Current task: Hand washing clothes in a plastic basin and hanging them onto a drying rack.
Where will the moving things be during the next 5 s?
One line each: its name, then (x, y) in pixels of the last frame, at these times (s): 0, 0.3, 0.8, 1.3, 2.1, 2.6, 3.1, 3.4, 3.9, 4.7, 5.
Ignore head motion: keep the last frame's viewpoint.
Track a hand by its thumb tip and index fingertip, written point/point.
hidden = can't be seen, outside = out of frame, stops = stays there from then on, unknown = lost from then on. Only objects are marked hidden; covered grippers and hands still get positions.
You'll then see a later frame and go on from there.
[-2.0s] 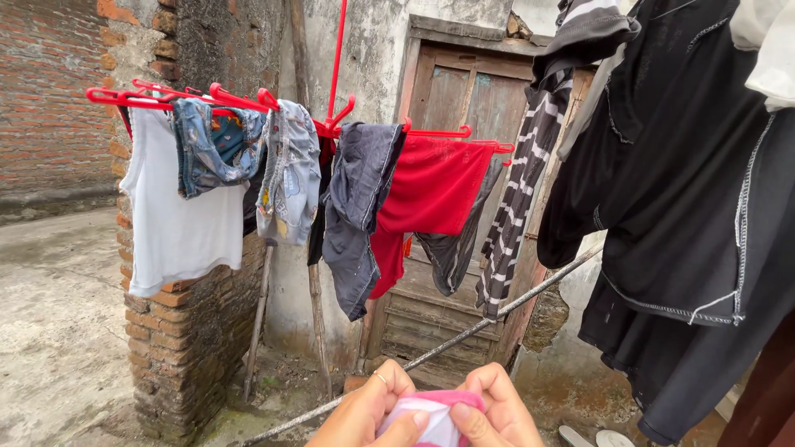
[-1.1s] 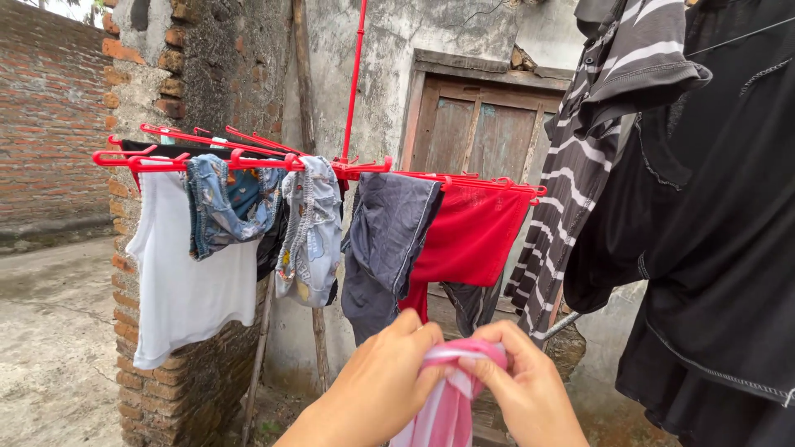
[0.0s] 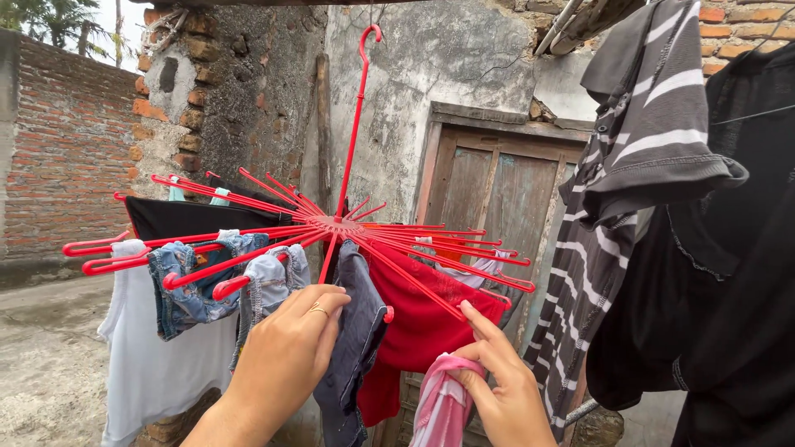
pink and white striped shirt: (445, 401) (442, 404) (441, 420) outside outside outside outside outside outside (366, 389) (313, 391)
left hand: (336, 318)/(341, 301) (316, 317)/(322, 275) (278, 300)/(276, 271) (231, 282)/(208, 232) outside outside outside outside (354, 406)/(380, 384) (410, 244)/(418, 251) (386, 226)/(392, 231)
right hand: (452, 368)/(453, 363) (450, 373)/(449, 367) (447, 380)/(450, 370) (459, 418)/(456, 411) outside outside outside outside (378, 396)/(356, 382) (425, 275)/(445, 243) (350, 385)/(367, 362)

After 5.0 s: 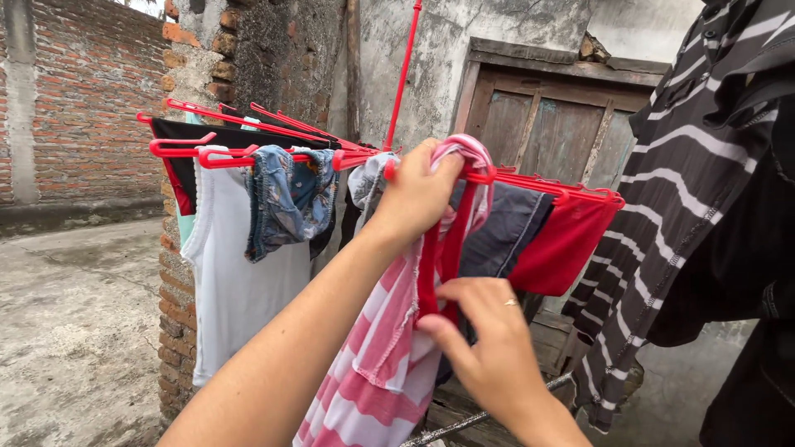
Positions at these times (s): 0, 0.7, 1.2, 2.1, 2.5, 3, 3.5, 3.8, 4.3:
pink and white striped shirt: (391, 323) (428, 317) (434, 314) (405, 298) (400, 307) (399, 307) (390, 310) stops
left hand: (462, 159)/(464, 166) (436, 163)/(432, 167) (437, 165)/(436, 173) (420, 181)/(427, 194) (413, 194)/(409, 197) stops
right hand: (436, 316)/(449, 295) (494, 229)/(486, 232) (521, 186)/(489, 200) (422, 178)/(437, 176) (426, 232)/(460, 245) (427, 218)/(454, 213) (428, 224)/(468, 221) (440, 232)/(464, 236) (441, 187)/(453, 187)

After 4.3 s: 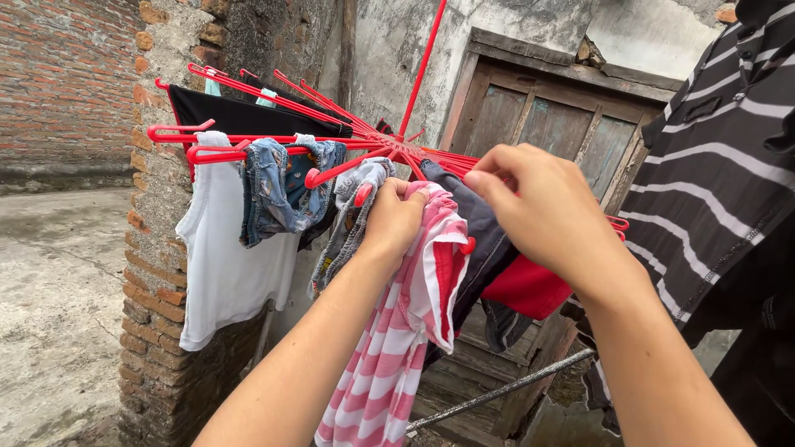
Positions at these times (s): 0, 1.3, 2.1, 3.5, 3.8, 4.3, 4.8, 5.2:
pink and white striped shirt: (400, 310) (416, 283) (421, 266) (391, 312) stops
light blue printed shorts: (348, 217) (348, 217) (348, 217) (348, 217) (348, 217) (374, 250) (359, 246) (335, 236)
left hand: (425, 190)/(419, 191) (392, 171)/(392, 178) (368, 163)/(359, 173) (406, 219)/(359, 164) (375, 188)/(366, 182) (381, 179)/(356, 166) (358, 185)/(343, 183) (328, 172)/(314, 166)
right hand: (474, 182)/(483, 182) (459, 273)/(461, 257) (500, 305)/(503, 284) (441, 324)/(490, 258) (450, 296)/(499, 236) (389, 168)/(373, 146) (361, 169)/(347, 158) (335, 154)/(327, 146)

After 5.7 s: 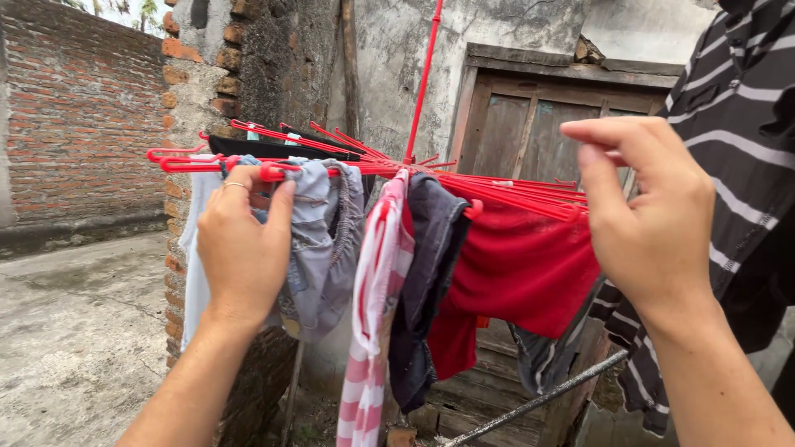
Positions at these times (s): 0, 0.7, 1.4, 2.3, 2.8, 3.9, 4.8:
red plastic round drying hanger: (406, 169) (415, 173) (418, 176) (425, 176) (438, 179) (433, 177) (419, 174)
left hand: (289, 183)/(272, 180) (241, 189)/(198, 152) (432, 311)/(436, 274) (351, 280)/(344, 229) (377, 304)/(382, 255) (293, 268)/(290, 217) (252, 268)/(222, 237)
right hand: (577, 151)/(561, 131) (534, 252)/(545, 212) (459, 280)/(467, 221) (544, 290)/(587, 247) (461, 315)/(493, 249) (634, 327)/(669, 301) (588, 332)/(580, 315)

